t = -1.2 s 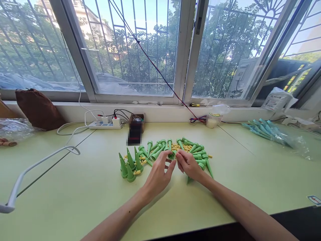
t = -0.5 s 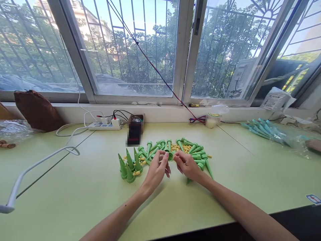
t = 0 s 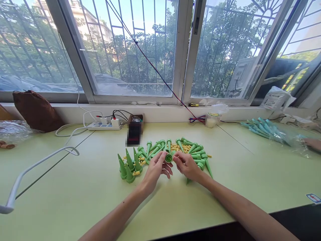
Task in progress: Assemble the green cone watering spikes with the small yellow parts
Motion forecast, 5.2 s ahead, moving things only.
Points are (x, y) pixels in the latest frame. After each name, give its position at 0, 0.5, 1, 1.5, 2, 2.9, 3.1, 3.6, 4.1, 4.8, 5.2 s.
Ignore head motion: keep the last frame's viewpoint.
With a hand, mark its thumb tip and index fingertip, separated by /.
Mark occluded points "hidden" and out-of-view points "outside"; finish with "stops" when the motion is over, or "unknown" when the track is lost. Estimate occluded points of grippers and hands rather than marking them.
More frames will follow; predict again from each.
green cone watering spike: (169, 158) (169, 159) (169, 160) (170, 161) (170, 161) (170, 162) (170, 162) (171, 162) stops
left hand: (168, 152)/(170, 156) (169, 154)/(169, 157) (170, 155)/(171, 158) (170, 155)/(171, 159) (171, 155)/(171, 159) (171, 156)/(170, 159) (171, 156)/(171, 159) (171, 156)/(171, 158) (173, 158)/(172, 157) (176, 160)/(173, 158) (176, 161)/(174, 158)

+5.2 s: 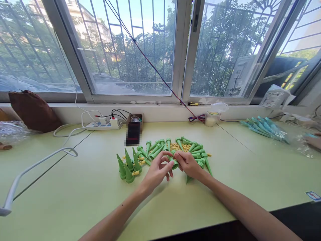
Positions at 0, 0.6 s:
left hand: (176, 160)/(174, 158) (177, 163)/(167, 149)

